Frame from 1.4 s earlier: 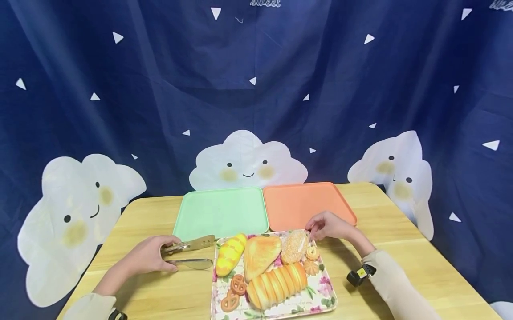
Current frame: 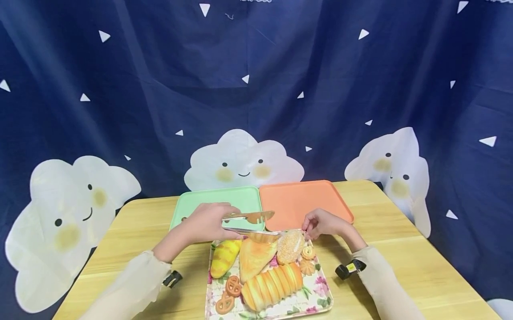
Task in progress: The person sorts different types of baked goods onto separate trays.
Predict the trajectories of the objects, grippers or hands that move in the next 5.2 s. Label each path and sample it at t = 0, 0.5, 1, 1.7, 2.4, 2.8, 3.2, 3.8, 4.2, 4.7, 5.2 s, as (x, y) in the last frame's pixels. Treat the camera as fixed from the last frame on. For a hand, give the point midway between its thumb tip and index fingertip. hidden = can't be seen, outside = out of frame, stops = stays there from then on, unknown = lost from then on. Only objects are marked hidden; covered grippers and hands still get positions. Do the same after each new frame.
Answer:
metal tongs: (232, 222) (258, 231) (260, 233) (261, 235) (242, 213) (207, 192) (182, 192) (163, 202) (158, 206) stops
small oval bun: (290, 246) (290, 246) (290, 246) (292, 247) (280, 215) (244, 185) (216, 179) (192, 189) (187, 195) stops
left hand: (239, 229) (261, 236) (264, 238) (264, 241) (244, 219) (210, 197) (185, 196) (164, 205) (161, 208) (160, 213) (161, 213)

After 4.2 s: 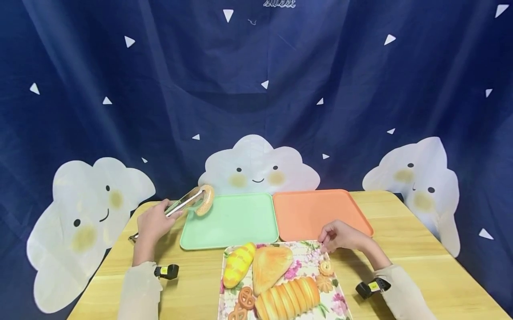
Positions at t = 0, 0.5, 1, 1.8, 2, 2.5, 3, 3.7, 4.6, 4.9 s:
metal tongs: (172, 210) (171, 212) (172, 213) (201, 208) (222, 220) (235, 237) (235, 240) (237, 240) (237, 238) (238, 235)
left hand: (175, 211) (174, 216) (175, 217) (209, 210) (229, 225) (239, 243) stops

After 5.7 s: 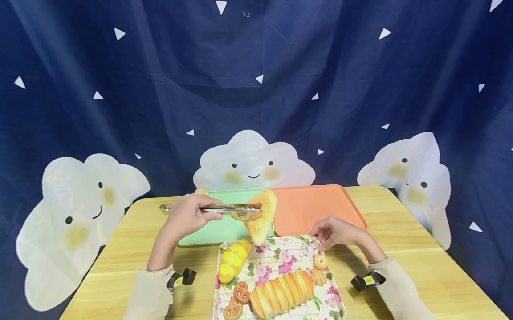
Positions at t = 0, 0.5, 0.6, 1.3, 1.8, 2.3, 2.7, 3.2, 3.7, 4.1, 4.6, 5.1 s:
metal tongs: (213, 209) (201, 198) (200, 198) (192, 203) (194, 205) (194, 205) (194, 205) (199, 203) (201, 213) (198, 230) (202, 237) (202, 239)
triangular pastry: (260, 214) (244, 189) (241, 187) (228, 197) (225, 203) stops
left hand: (221, 213) (208, 197) (206, 196) (198, 201) (198, 205) (197, 205) (196, 204) (204, 202) (208, 215) (205, 238) (205, 246) (202, 250)

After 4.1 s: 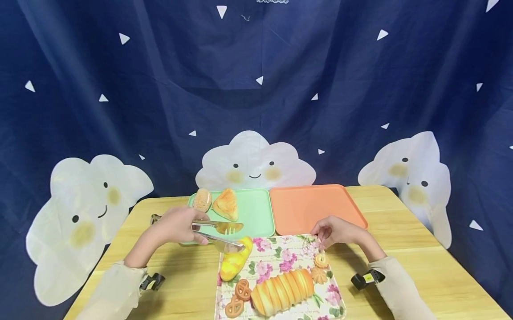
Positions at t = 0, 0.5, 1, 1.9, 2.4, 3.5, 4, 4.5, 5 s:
metal tongs: (200, 228) (204, 235) (204, 237) (201, 237) (207, 212) (221, 193) (221, 198) (229, 202) (232, 203)
yellow croissant roll: (236, 259) (236, 259) (236, 258) (236, 257) (249, 221) (253, 184) (251, 191) (257, 196) (260, 198)
left hand: (207, 236) (207, 244) (203, 248) (202, 244) (212, 220) (223, 198) (224, 202) (231, 207) (234, 209)

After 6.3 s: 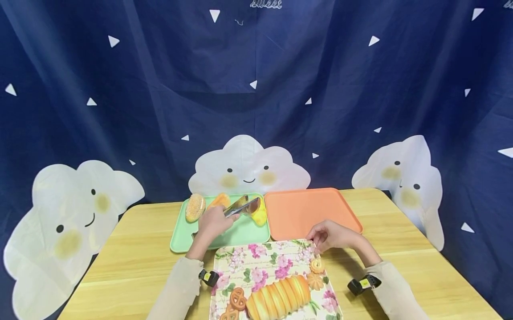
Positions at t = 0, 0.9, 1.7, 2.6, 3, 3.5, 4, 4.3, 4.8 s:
metal tongs: (229, 212) (222, 201) (233, 244) (241, 268) (241, 267) (233, 252) (221, 220) (216, 214) (211, 216)
long striped loaf: (278, 298) (278, 298) (278, 298) (278, 298) (278, 298) (281, 267) (267, 211) (257, 200) (242, 201)
left hand: (231, 220) (227, 204) (240, 250) (236, 277) (235, 277) (234, 262) (226, 229) (219, 223) (213, 224)

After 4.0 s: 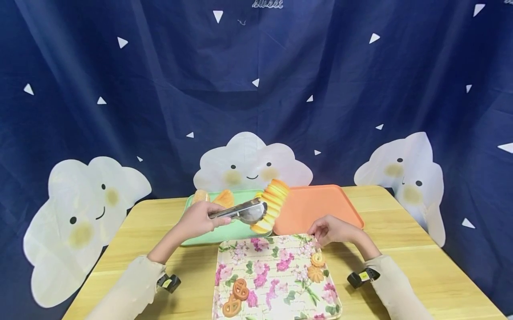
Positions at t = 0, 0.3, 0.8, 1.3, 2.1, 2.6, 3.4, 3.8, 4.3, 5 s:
metal tongs: (224, 213) (220, 208) (215, 210) (212, 208) (216, 210) (217, 210) (217, 211) (218, 211) (210, 210) (201, 201)
long striped loaf: (269, 206) (259, 196) (245, 197) (237, 199) (243, 203) stops
left hand: (228, 223) (222, 217) (216, 218) (212, 216) (218, 217) (219, 220) (219, 221) (219, 222) (210, 218) (208, 204)

